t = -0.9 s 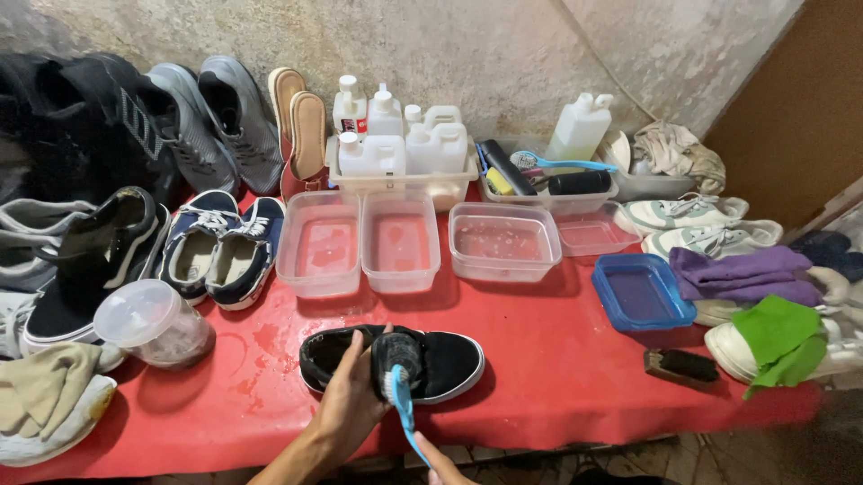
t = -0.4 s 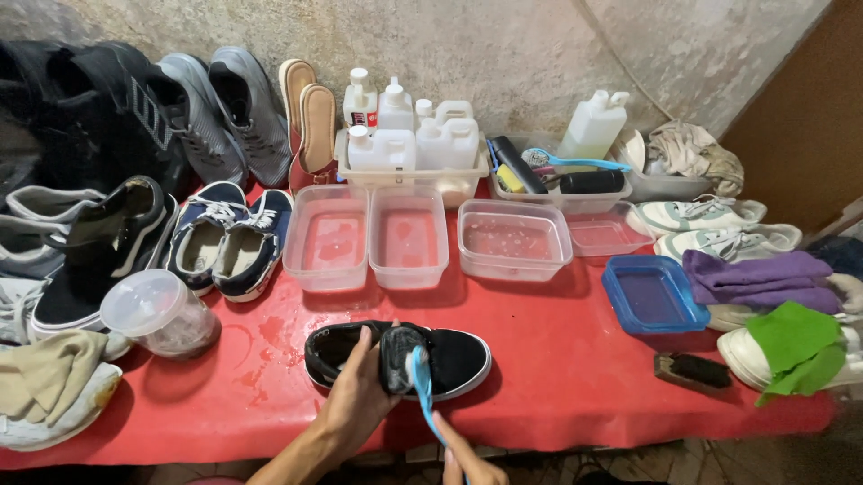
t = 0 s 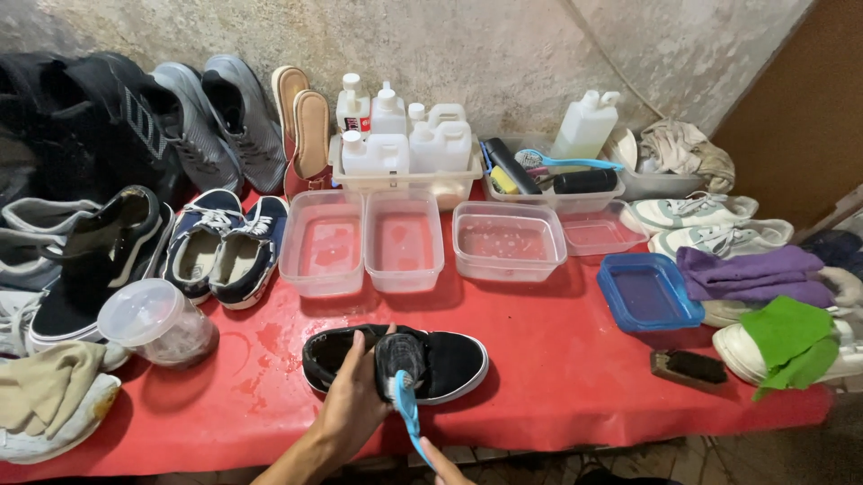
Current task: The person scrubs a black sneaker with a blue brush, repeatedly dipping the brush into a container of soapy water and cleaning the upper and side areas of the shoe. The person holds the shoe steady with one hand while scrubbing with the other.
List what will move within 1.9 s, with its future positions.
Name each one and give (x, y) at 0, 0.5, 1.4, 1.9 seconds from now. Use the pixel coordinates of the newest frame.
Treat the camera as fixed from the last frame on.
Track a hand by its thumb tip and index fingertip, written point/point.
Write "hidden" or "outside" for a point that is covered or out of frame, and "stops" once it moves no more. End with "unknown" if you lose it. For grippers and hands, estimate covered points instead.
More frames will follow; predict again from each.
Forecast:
blue cleaning brush: (410, 415) (436, 405) (480, 388) (564, 343)
left hand: (357, 333)/(399, 324) (360, 330)/(406, 326) (359, 326)/(409, 333) (357, 340)/(371, 327)

